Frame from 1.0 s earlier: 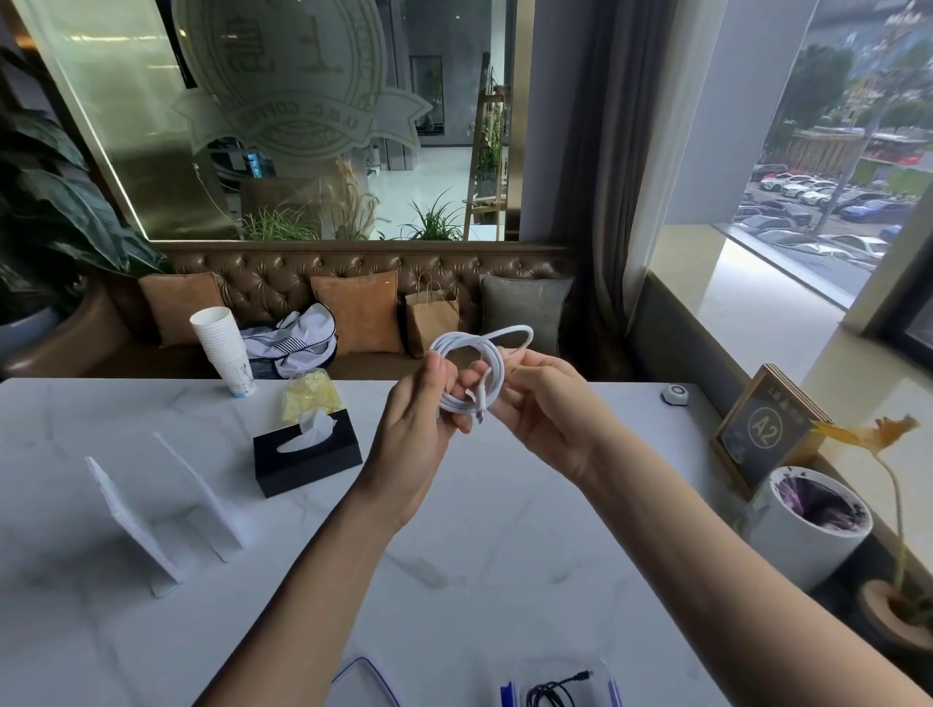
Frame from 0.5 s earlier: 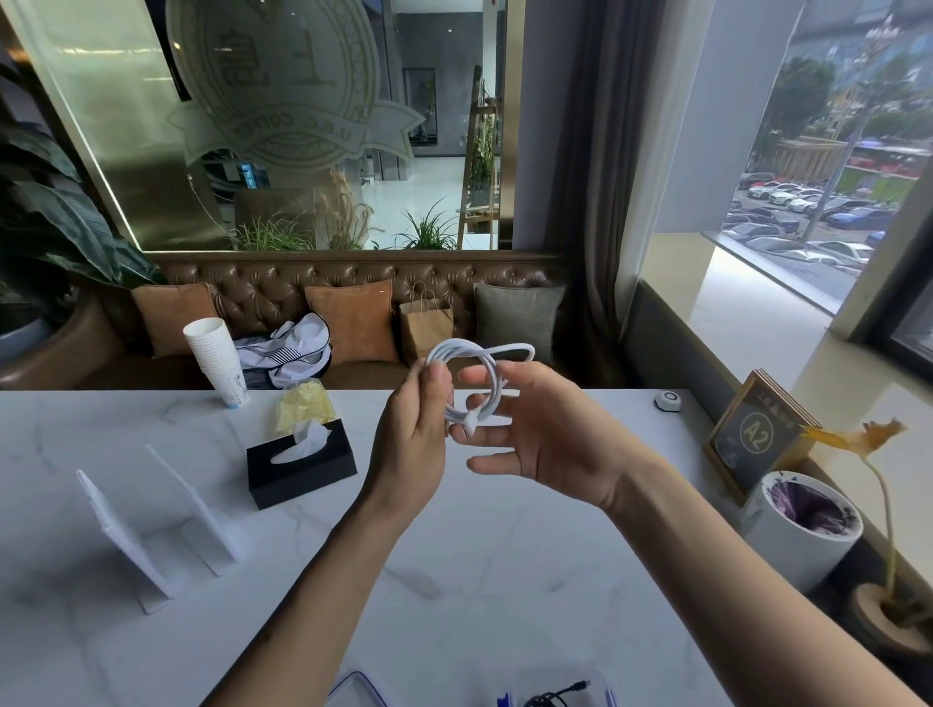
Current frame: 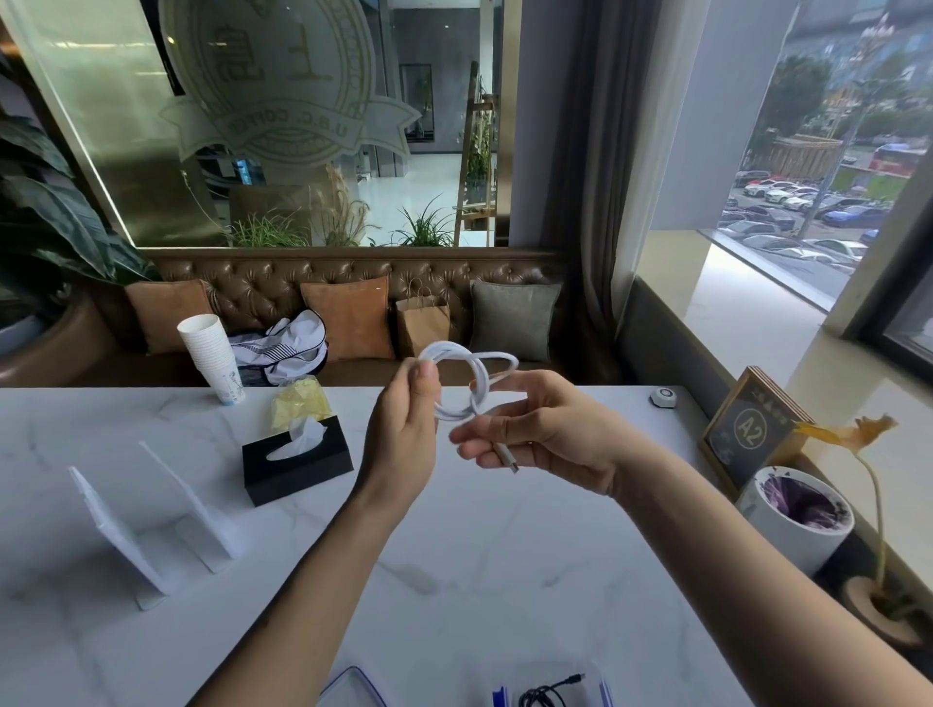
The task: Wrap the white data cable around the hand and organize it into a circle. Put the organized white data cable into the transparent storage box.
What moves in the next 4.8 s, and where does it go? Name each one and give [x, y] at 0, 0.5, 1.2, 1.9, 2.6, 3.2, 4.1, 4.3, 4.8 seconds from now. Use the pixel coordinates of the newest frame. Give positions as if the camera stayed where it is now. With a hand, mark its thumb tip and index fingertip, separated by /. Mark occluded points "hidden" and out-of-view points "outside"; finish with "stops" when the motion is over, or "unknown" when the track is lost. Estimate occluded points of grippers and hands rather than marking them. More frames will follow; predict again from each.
white data cable: [455, 380] [444, 397] [518, 536] outside outside outside outside outside outside
left hand: [423, 357]/[444, 387] [418, 378]/[443, 402] [498, 520]/[507, 520] outside outside outside outside outside outside
right hand: [481, 431]/[462, 403] [500, 451]/[480, 452] [537, 529]/[539, 539] outside outside outside outside outside outside

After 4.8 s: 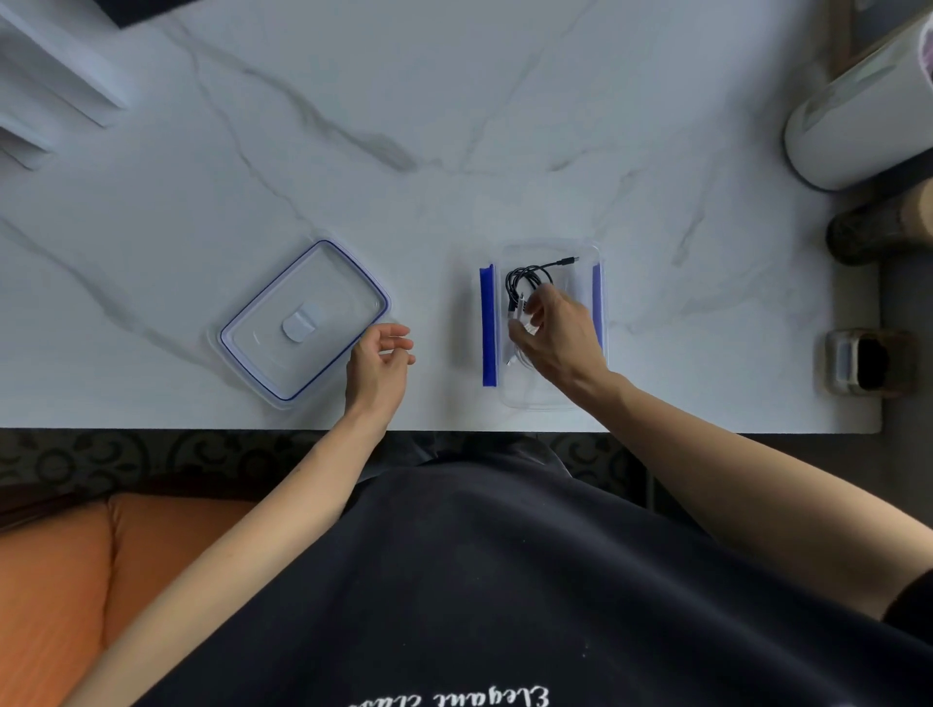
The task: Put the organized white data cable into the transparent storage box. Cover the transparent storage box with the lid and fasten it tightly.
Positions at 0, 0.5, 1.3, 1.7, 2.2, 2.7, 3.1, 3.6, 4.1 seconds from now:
clear lid with blue rim: [300, 322] [297, 317] [303, 271] [416, 220] [551, 304] [544, 318] stops
left hand: [395, 355]/[407, 332] [300, 343]/[277, 322] [234, 292]/[246, 321] [375, 199]/[365, 204] [515, 269]/[520, 267] [511, 293]/[501, 308] [520, 303]/[492, 291] [518, 302]/[501, 320] [513, 300]/[492, 323]
right hand: [514, 319]/[529, 316] [394, 283]/[401, 241] [385, 237]/[382, 217] [536, 227]/[526, 232] [614, 311]/[613, 305] [606, 321]/[609, 304] [599, 334]/[612, 314] [603, 332]/[602, 326] [604, 329]/[602, 333]

